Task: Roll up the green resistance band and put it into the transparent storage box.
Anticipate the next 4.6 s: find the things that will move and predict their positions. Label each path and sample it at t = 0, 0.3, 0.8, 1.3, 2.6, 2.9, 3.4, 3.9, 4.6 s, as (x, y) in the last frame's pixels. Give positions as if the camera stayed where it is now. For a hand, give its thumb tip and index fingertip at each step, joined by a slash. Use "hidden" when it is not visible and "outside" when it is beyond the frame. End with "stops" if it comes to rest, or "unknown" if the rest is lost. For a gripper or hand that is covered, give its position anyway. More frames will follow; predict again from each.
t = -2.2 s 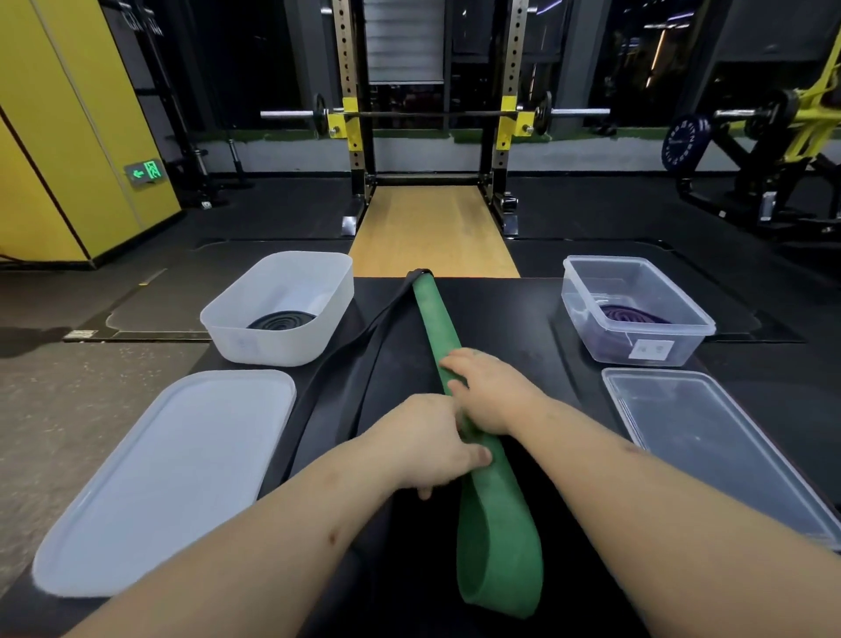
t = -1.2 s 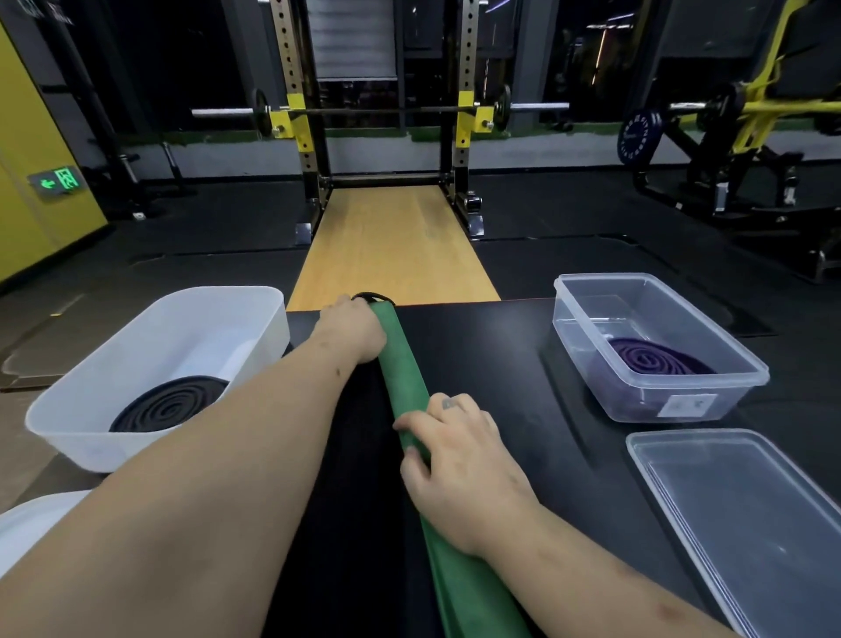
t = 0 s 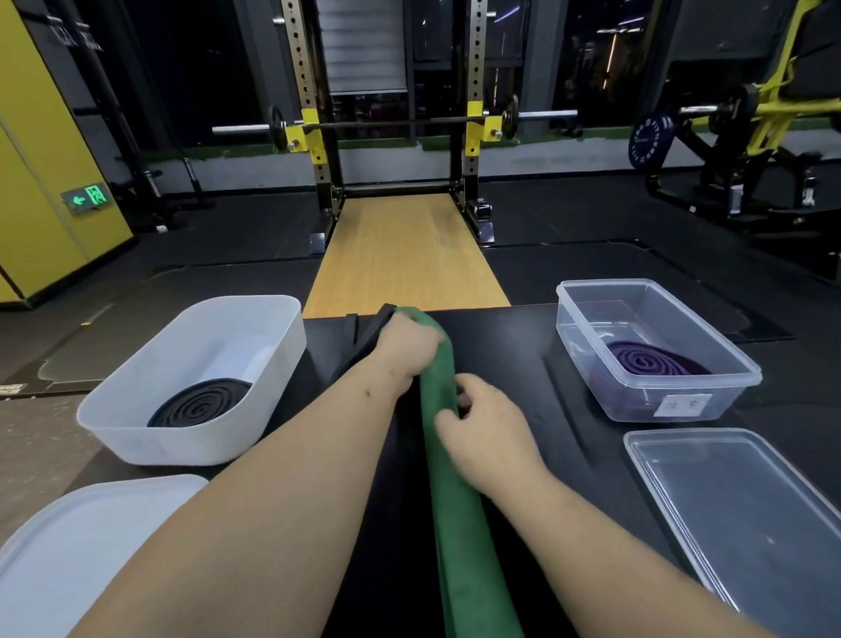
green resistance band: (445, 447) (465, 444) (474, 462) (488, 558) (508, 632) outside outside outside outside
left hand: (433, 330)/(423, 322) (461, 348)/(469, 348) (450, 376)/(466, 376) (468, 489)/(482, 471) outside outside outside outside outside
right hand: (445, 412)/(443, 389) (493, 378)/(495, 366) (474, 414)/(458, 412) (492, 550)/(477, 503) outside outside outside outside outside

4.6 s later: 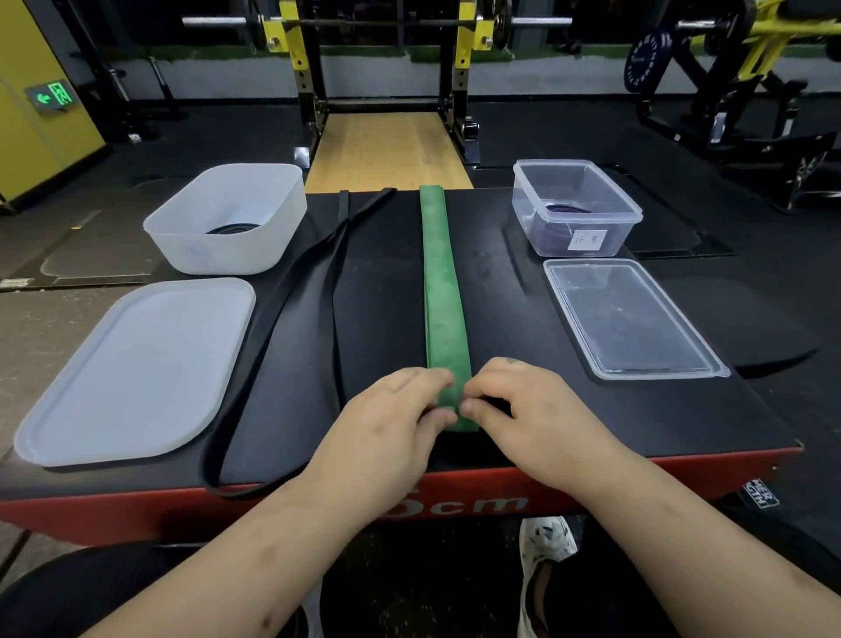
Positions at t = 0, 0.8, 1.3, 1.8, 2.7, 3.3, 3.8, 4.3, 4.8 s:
green resistance band: (444, 313) (443, 310) (441, 293) (441, 286) (442, 287) (443, 303) (445, 303) (442, 292) (441, 286)
left hand: (446, 411)/(448, 399) (452, 421)/(448, 401) (447, 382)/(443, 390) (445, 374)/(445, 376) (443, 377)/(438, 353) (462, 406)/(452, 361) (456, 402)/(456, 366) (457, 380)/(450, 346) (446, 375)/(445, 330)
right hand: (462, 403)/(459, 411) (460, 418)/(456, 412) (456, 392)/(450, 385) (456, 389)/(449, 372) (456, 373)/(450, 338) (466, 397)/(453, 368) (467, 392)/(457, 370) (464, 379)/(452, 344) (456, 368)/(453, 329)

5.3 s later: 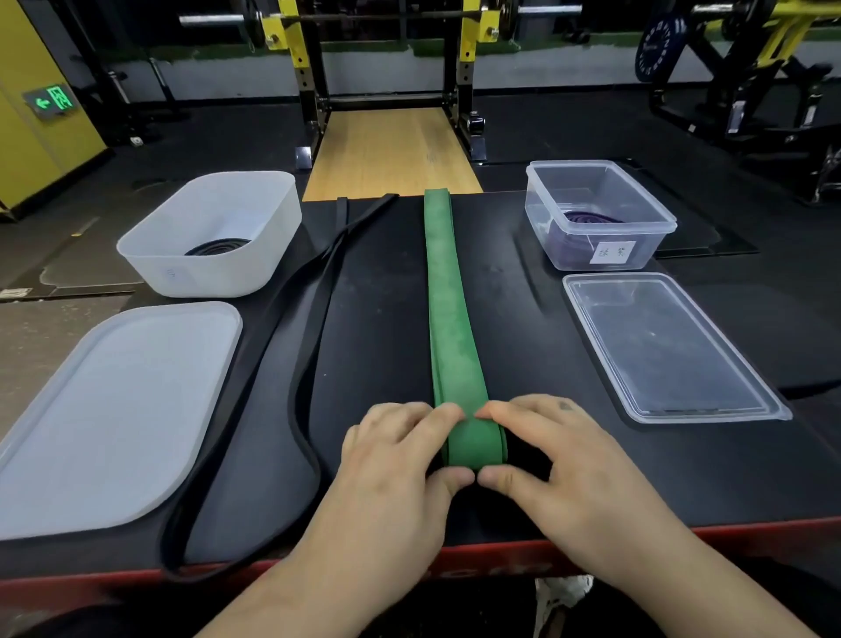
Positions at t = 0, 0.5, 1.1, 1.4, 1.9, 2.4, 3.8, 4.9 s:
green resistance band: (455, 351) (455, 347) (457, 344) (456, 347) (459, 343) (455, 327) (456, 327) (461, 340)
left hand: (468, 471)/(466, 410) (475, 469)/(465, 399) (469, 455)/(464, 391) (471, 462)/(469, 396) (462, 449)/(460, 384) (462, 411)/(455, 354) (470, 420)/(463, 355) (475, 445)/(463, 371)
right hand: (481, 477)/(472, 408) (476, 463)/(466, 405) (469, 457)/(463, 407) (477, 462)/(467, 408) (472, 444)/(467, 390) (468, 425)/(466, 364) (482, 427)/(475, 367) (490, 438)/(479, 371)

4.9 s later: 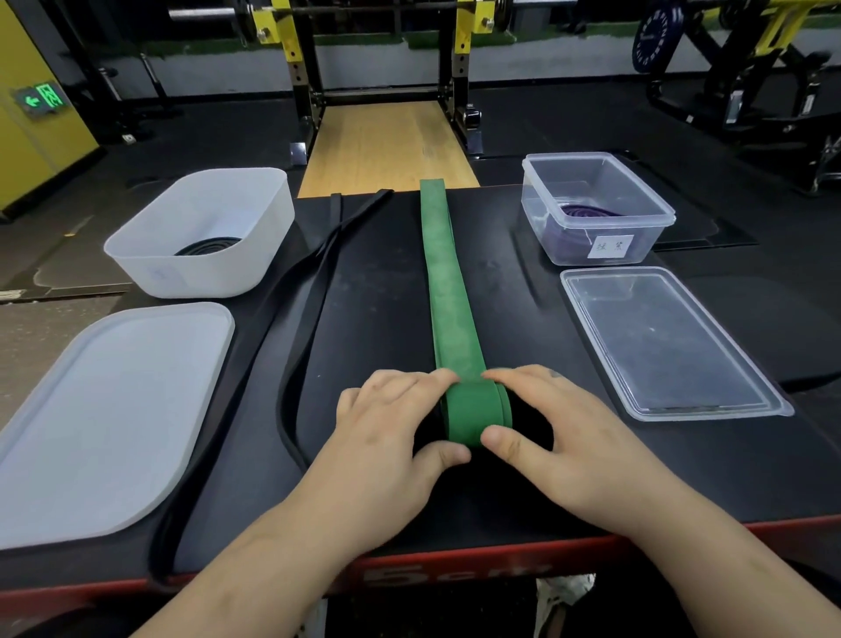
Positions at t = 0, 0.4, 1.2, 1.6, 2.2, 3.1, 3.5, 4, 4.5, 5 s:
green resistance band: (456, 339) (453, 334) (457, 343) (453, 327) (456, 355) (457, 339) (454, 330) (462, 367) (456, 339) (455, 337)
left hand: (471, 447)/(459, 371) (465, 427)/(455, 353) (467, 437)/(459, 365) (463, 411)/(451, 341) (471, 449)/(455, 371) (462, 427)/(447, 346) (458, 414)/(448, 341) (470, 472)/(457, 371) (464, 423)/(447, 341) (462, 414)/(448, 334)
right hand: (486, 441)/(475, 371) (474, 441)/(472, 355) (481, 439)/(479, 372) (476, 421)/(479, 345) (486, 451)/(475, 391) (479, 434)/(478, 347) (475, 419)/(468, 350) (488, 453)/(477, 396) (482, 431)/(481, 345) (478, 422)/(479, 344)

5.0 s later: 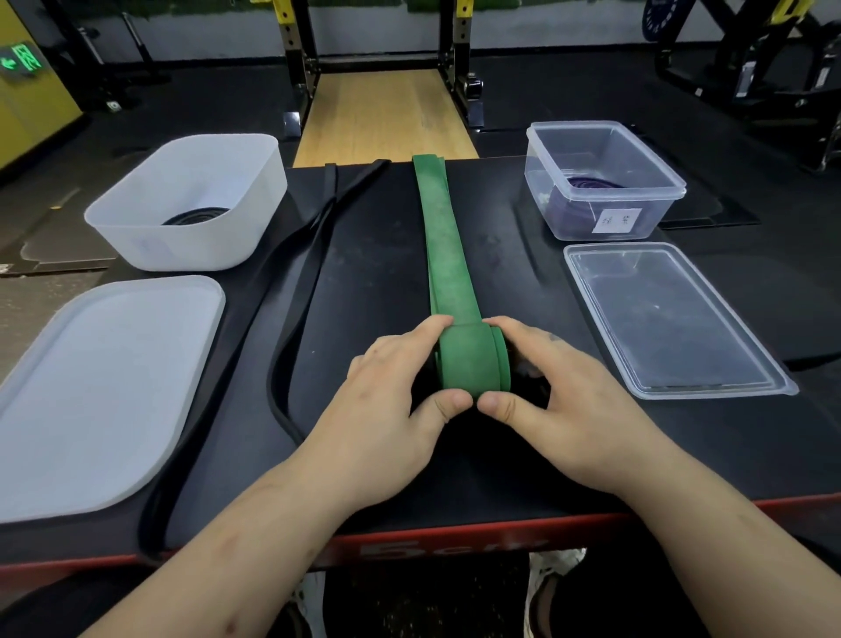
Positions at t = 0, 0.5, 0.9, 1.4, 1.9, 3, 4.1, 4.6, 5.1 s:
green resistance band: (455, 312) (461, 345) (455, 316) (453, 312) (453, 312) (457, 339) (451, 351) (447, 329) (446, 318)
left hand: (461, 391)/(447, 309) (472, 450)/(458, 347) (463, 405)/(442, 315) (466, 396)/(443, 308) (464, 397)/(445, 311) (471, 454)/(446, 334) (470, 450)/(447, 346) (464, 423)/(439, 319) (455, 401)/(431, 303)
right hand: (477, 399)/(479, 319) (496, 435)/(485, 351) (483, 414)/(484, 319) (477, 406)/(477, 318) (478, 401)/(478, 319) (498, 422)/(484, 339) (484, 445)/(474, 361) (488, 410)/(479, 317) (469, 415)/(467, 313)

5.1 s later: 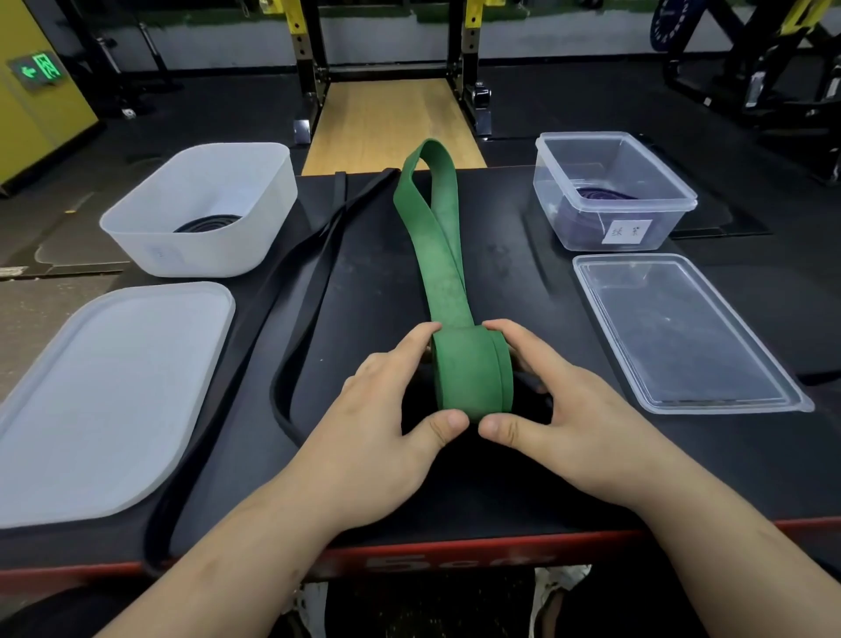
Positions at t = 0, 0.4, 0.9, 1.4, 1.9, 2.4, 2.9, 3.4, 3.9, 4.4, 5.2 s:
green resistance band: (456, 329) (464, 376) (460, 345) (460, 340) (467, 400) (466, 379) (465, 367) (475, 403) (479, 395) (476, 381) (472, 366)
left hand: (464, 413)/(441, 314) (474, 468)/(452, 362) (471, 439)/(434, 322) (465, 406)/(449, 315) (470, 453)/(461, 378) (464, 442)/(434, 334) (462, 438)/(439, 328) (468, 445)/(461, 368) (480, 474)/(456, 349) (480, 472)/(464, 342) (476, 420)/(465, 329)
right hand: (478, 427)/(477, 324) (495, 468)/(481, 378) (484, 427)/(481, 331) (484, 408)/(481, 318) (492, 456)/(475, 382) (490, 457)/(483, 346) (490, 451)/(486, 333) (500, 461)/(478, 384) (497, 496)/(482, 362) (495, 473)/(492, 344) (490, 438)/(491, 323)

